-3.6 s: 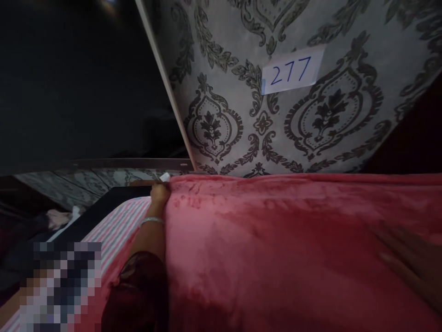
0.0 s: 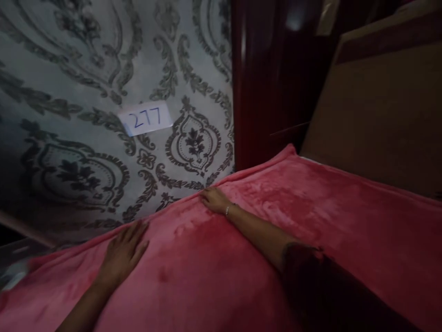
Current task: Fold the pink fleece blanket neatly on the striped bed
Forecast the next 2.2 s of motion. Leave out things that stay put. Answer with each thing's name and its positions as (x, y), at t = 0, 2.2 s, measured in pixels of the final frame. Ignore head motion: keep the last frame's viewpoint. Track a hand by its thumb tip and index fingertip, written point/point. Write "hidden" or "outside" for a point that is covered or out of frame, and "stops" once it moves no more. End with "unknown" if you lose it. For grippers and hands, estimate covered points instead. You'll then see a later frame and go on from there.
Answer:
pink fleece blanket: (228, 254) (249, 230)
left hand: (146, 241)/(148, 225) (252, 225)/(245, 207)
right hand: (202, 200)/(199, 196) (301, 153)/(298, 155)

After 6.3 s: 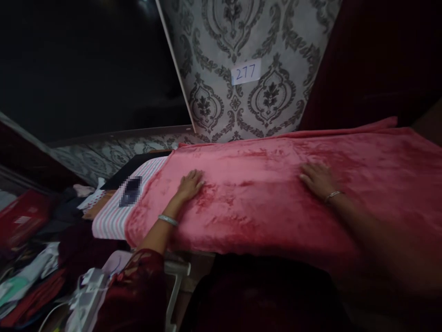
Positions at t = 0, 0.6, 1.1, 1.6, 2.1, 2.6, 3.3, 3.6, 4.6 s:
pink fleece blanket: (290, 194) (278, 196) (277, 196) (277, 198) (274, 199) (274, 197) (272, 197) (272, 197) (260, 185)
left hand: (203, 181)/(201, 172) (230, 175)/(234, 176) (231, 175)/(233, 174) (236, 182)/(233, 180) (233, 178)/(233, 181) (232, 174)/(231, 178) (231, 175)/(231, 179) (231, 176)/(232, 180) (241, 184)/(237, 185)
right hand: (299, 174)/(298, 167) (272, 176)/(267, 176) (272, 177)/(268, 175) (267, 179)/(265, 180) (269, 177)/(267, 181) (269, 175)/(267, 177) (266, 176)/(262, 179) (264, 177)/(261, 180) (262, 185)/(262, 189)

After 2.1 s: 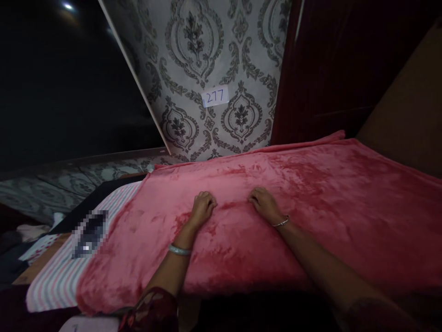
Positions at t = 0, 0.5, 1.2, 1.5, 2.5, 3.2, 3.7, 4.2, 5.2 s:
pink fleece blanket: (259, 219) (258, 217) (256, 218) (257, 217) (244, 205) (245, 208) (246, 211) (243, 213) (249, 217)
left hand: (214, 202)/(214, 206) (213, 199)/(212, 203) (212, 200)/(212, 204) (212, 201)/(213, 205) (223, 208)/(219, 210) (132, 209)/(126, 209) (128, 204)/(129, 206) (117, 214)/(125, 206) (105, 207)/(108, 209)
right hand: (250, 198)/(249, 202) (250, 196)/(248, 199) (247, 197)/(244, 201) (245, 199)/(243, 202) (244, 208)/(245, 211) (243, 207)/(244, 210) (244, 206)/(245, 208) (247, 204)/(247, 206) (256, 198)/(254, 200)

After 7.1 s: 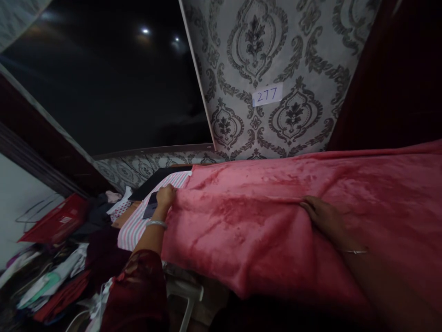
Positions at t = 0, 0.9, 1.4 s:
pink fleece blanket: (294, 219) (297, 214) (302, 202)
left hand: (175, 189)/(174, 190) (290, 200)/(291, 200) (286, 194)/(283, 200)
right hand: (301, 203)/(298, 204) (296, 199)/(292, 199) (314, 188)/(306, 189)

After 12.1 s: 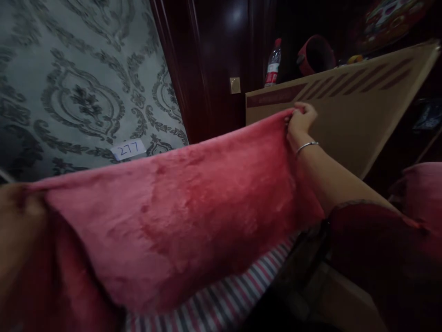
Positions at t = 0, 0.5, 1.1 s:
pink fleece blanket: (173, 217) (191, 235) (195, 220)

